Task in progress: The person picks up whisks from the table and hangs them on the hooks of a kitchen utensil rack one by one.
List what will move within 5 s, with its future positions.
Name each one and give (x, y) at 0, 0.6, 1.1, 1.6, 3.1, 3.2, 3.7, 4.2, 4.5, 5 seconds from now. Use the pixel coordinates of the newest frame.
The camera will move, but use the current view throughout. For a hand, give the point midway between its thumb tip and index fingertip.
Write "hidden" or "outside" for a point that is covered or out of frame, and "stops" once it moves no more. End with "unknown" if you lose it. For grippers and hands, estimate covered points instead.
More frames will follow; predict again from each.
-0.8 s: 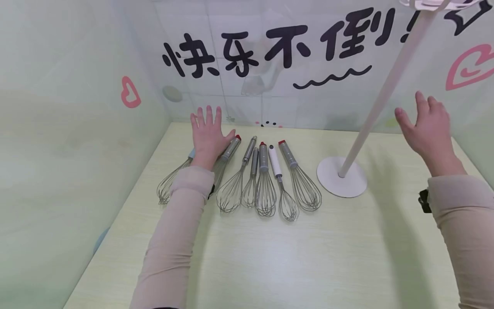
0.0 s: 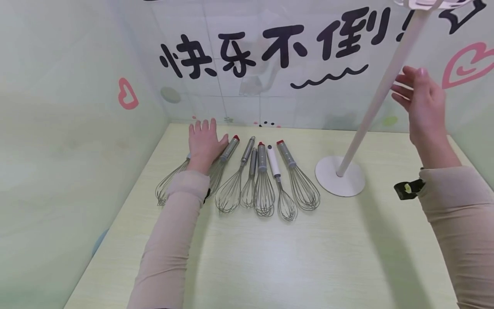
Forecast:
left hand: (213, 127) (214, 128) (214, 128) (224, 124) (283, 136) (283, 138) (282, 148) (284, 152) (285, 152) (287, 155)
right hand: (400, 67) (380, 73) stops

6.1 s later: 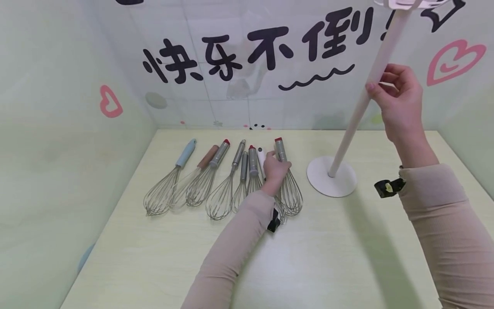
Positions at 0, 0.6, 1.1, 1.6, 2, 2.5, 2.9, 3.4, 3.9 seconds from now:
steel whisk with red cap: (286, 172) (294, 161) (294, 140) (294, 123) (300, 108) (306, 91) (312, 81) (324, 74) (336, 72)
left hand: (274, 158) (284, 150) (286, 131) (288, 113) (293, 95) (301, 80) (306, 69) (319, 62) (332, 57)
right hand: (366, 75) (366, 74) (365, 75) (365, 75) (365, 75) (387, 48) (423, 13) (428, 1) outside

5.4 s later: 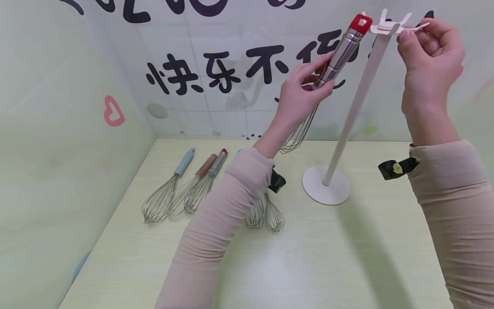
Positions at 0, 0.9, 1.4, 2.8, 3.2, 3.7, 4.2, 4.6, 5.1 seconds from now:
steel whisk with red cap: (322, 83) (331, 93) (340, 96) stops
left hand: (325, 69) (332, 80) (338, 89) (282, 118) (273, 135) (267, 147) (261, 155) (261, 159) (258, 162)
right hand: (401, 30) (400, 29) (413, 23) (402, 28) (403, 28) (400, 30) (396, 32) (392, 32) (413, 20)

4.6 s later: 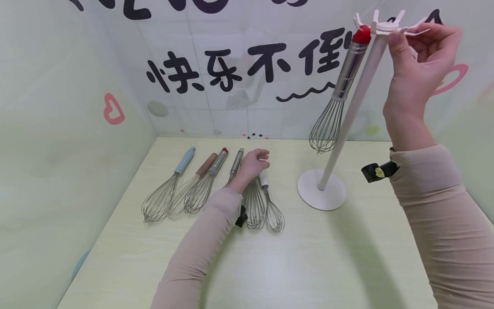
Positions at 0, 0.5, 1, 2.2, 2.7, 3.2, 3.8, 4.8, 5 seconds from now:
white-handled whisk: (266, 191) (266, 191) (266, 191) (272, 191) (272, 191) (274, 191) (277, 187) (281, 169) (281, 162)
left hand: (262, 158) (259, 161) (258, 163) (265, 168) (267, 168) (266, 168) (270, 164) (273, 145) (273, 137)
right hand: (399, 30) (420, 18) (413, 18) (407, 22) (407, 22) (406, 23) (410, 23) (402, 25) (395, 25)

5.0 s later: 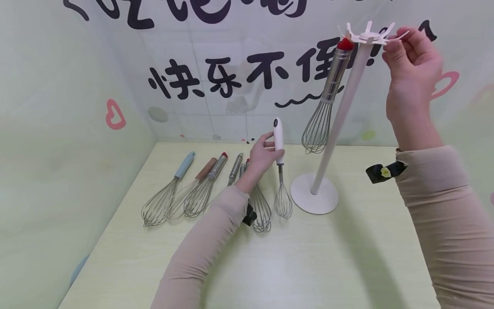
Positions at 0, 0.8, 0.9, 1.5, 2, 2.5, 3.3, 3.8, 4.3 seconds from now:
white-handled whisk: (280, 166) (277, 137) (277, 134) (285, 119) (289, 107) (297, 98) (308, 91) (312, 91) (310, 95)
left hand: (271, 142) (269, 112) (270, 109) (275, 94) (285, 86) (297, 76) (308, 70) (312, 73) (312, 77)
right hand: (386, 35) (376, 39) (375, 40) stops

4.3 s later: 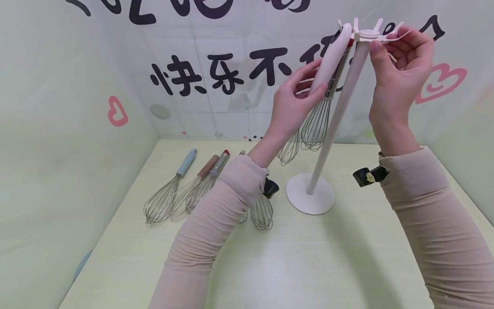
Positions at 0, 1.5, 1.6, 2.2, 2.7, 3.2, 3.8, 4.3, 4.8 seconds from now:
steel whisk with red cap: (261, 205) (261, 205) (261, 205) (261, 205) (261, 205) (261, 205) (260, 187) stops
left hand: (316, 74) (254, 122) (253, 127) (249, 147) (247, 157) (247, 162) (251, 164) (254, 166) (254, 167)

